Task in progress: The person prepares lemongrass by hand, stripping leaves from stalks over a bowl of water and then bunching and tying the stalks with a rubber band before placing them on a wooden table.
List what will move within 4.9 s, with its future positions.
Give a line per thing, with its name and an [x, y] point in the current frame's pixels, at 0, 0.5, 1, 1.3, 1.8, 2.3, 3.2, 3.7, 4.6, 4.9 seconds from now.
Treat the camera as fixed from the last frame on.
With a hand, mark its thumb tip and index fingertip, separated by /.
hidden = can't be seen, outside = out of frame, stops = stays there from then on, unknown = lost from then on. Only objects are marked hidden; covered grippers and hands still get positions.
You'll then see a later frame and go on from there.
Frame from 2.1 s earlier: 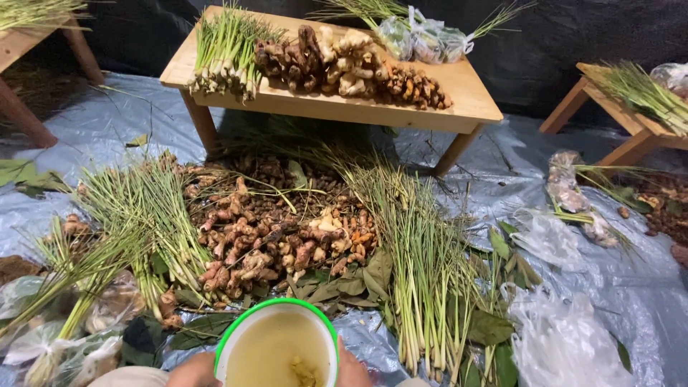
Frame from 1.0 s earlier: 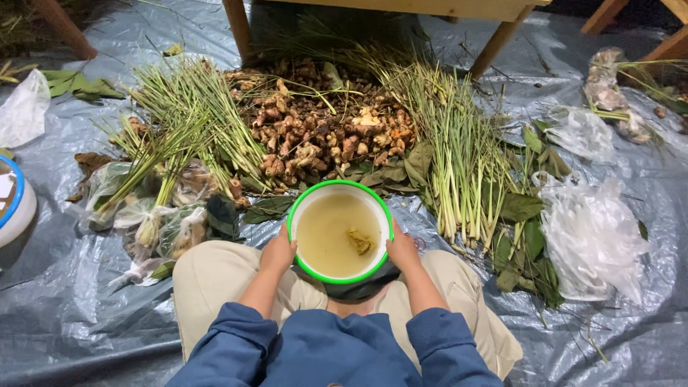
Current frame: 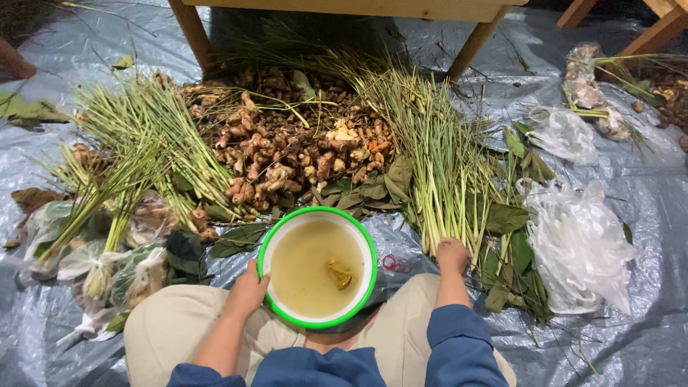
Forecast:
single lemongrass stalk: hidden hidden hidden [462, 198] [370, 233] [293, 234] [291, 218] [293, 220] [278, 211] [281, 211]
left hand: [270, 275]/[259, 264] [263, 259]/[255, 257] [263, 256]/[257, 258] [261, 258]/[255, 258] [310, 307]/[318, 285] [294, 303]/[299, 301] [293, 290]/[299, 285] [295, 293]/[300, 290] [279, 280]/[287, 281] [280, 280]/[287, 280]
right hand: [441, 246]/[439, 245] [454, 242]/[457, 238] [457, 241]/[452, 240] [455, 234]/[453, 234] [341, 290]/[338, 284] [325, 285]/[327, 255] [331, 266]/[334, 262] [331, 266]/[331, 261] [336, 248]/[335, 273] [338, 249]/[336, 276]

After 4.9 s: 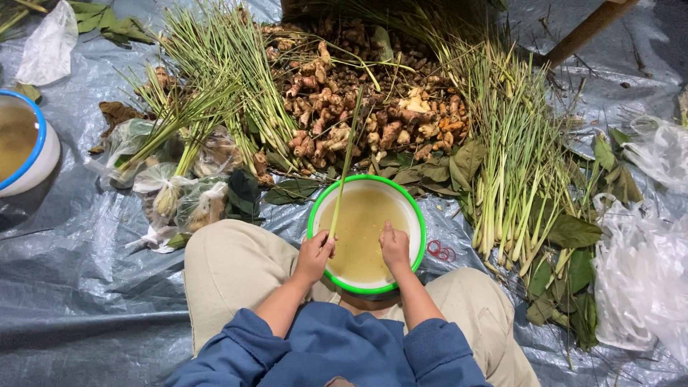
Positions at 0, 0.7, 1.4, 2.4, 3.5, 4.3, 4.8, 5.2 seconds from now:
single lemongrass stalk: [345, 170] [348, 171] [348, 168] [351, 168] [360, 173] [353, 183] [351, 185] [343, 182]
left hand: [331, 237]/[337, 239] [332, 237]/[338, 239] [334, 237]/[340, 239] [336, 239]/[343, 241] [340, 243]/[345, 246] [354, 256]/[345, 253] [354, 260]/[341, 252] [349, 256]/[336, 249]
right hand: [389, 221]/[381, 246] [383, 230]/[384, 248] [419, 231]/[427, 228] [360, 234]/[368, 244] [379, 232]/[383, 250] [363, 270]/[365, 245] [359, 272]/[362, 249] [365, 267]/[373, 256]

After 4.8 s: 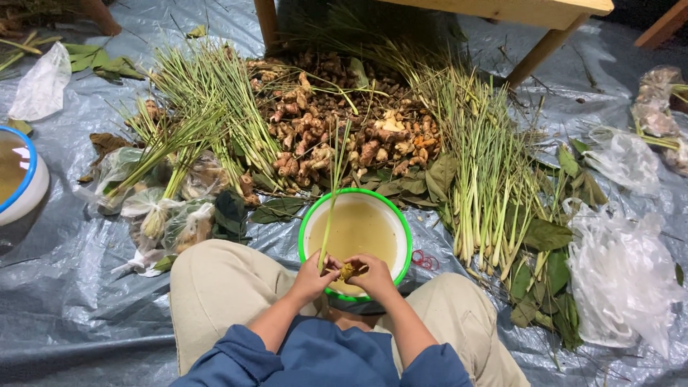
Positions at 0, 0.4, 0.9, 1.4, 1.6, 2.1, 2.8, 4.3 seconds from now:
single lemongrass stalk: [332, 199] [324, 197] [328, 200] [330, 199] [330, 200] [302, 199] [310, 199] [359, 214]
crumpled yellow cloth: [347, 272] [349, 270] [349, 266] [347, 264] [344, 264] [336, 260] [339, 266] [357, 254]
left hand: [338, 271]/[325, 264] [334, 268]/[321, 262] [340, 273]/[325, 264] [336, 271]/[325, 262] [336, 270]/[326, 262] [334, 262]/[312, 250] [333, 269]/[318, 253] [338, 266]/[345, 278]
right hand: [343, 282]/[346, 260] [350, 277]/[356, 266] [362, 271]/[360, 264] [354, 272]/[360, 259] [357, 270]/[363, 266] [352, 278]/[353, 284] [346, 278]/[348, 250] [353, 255]/[369, 243]

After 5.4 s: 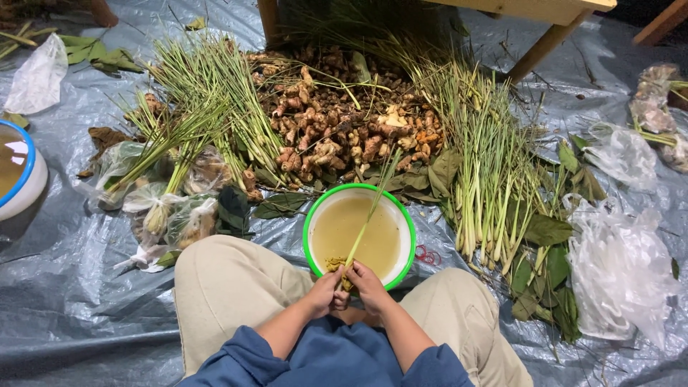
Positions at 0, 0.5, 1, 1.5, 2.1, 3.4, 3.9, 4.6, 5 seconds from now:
single lemongrass stalk: [369, 220] [374, 221] [378, 222] [379, 223] [384, 228] [386, 242] [392, 239] [373, 232] [386, 240]
crumpled yellow cloth: [340, 270] [345, 268] [350, 266] [351, 266] [359, 261] [376, 248] [382, 247] [415, 249] [370, 249]
left hand: [343, 264]/[344, 283] [350, 262]/[352, 280] [354, 264]/[354, 283] [354, 265]/[355, 283] [356, 269]/[358, 285] [359, 270]/[354, 289] [360, 280]/[356, 290] [354, 274]/[357, 284] [358, 278]/[359, 293]
right hand: [344, 267]/[339, 269] [350, 260]/[348, 266] [355, 255]/[352, 264] [360, 254]/[355, 260] [367, 248]/[364, 256] [384, 239]/[381, 249] [390, 237]/[384, 245] [428, 248]/[422, 245] [380, 240]/[364, 242]

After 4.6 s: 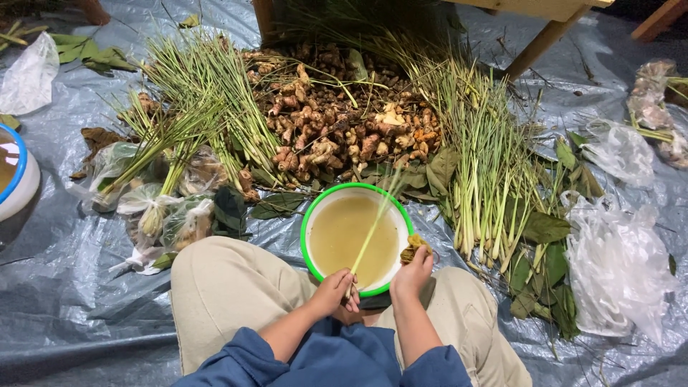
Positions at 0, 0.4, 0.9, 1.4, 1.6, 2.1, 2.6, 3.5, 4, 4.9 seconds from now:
single lemongrass stalk: [372, 232] [385, 240] [377, 233] [362, 222] [364, 216] [373, 221] [371, 220] [366, 221] [373, 227] [381, 236]
crumpled yellow cloth: [414, 249] [369, 250] [368, 254] [372, 256] [362, 264] [363, 262] [359, 260] [344, 262] [347, 267] [363, 251]
right hand: [427, 248]/[421, 245] [378, 241]/[363, 242] [378, 245]/[364, 249] [382, 242]/[371, 246] [370, 249]/[359, 256] [372, 247]/[358, 242] [373, 244]/[363, 250] [352, 257]/[352, 267] [356, 258]/[352, 263] [371, 246]/[365, 248]

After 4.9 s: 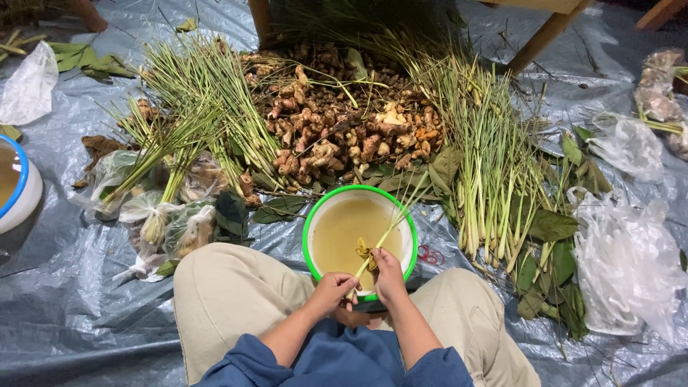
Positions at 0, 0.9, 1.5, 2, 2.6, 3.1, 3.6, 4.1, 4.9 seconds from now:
single lemongrass stalk: [384, 239] [387, 241] [366, 225] [371, 228] [377, 230] [380, 233] [385, 239] [393, 241] [365, 256]
crumpled yellow cloth: [367, 254] [379, 246] [350, 265] [348, 269] [351, 266] [360, 263] [368, 258] [381, 252] [356, 263]
left hand: [358, 279]/[362, 288] [358, 282]/[359, 293] [347, 269]/[353, 284] [353, 272]/[350, 287] [357, 280]/[351, 286] [363, 286]/[351, 287] [364, 289]/[353, 289] [363, 288]/[352, 290] [354, 276]/[353, 279]
right hand: [374, 249]/[368, 250] [388, 245]/[382, 241] [356, 259]/[351, 260] [356, 264]/[353, 269] [358, 260]/[357, 265] [365, 256]/[363, 262] [373, 250]/[372, 255] [385, 243]/[384, 246] [361, 256]/[361, 264]

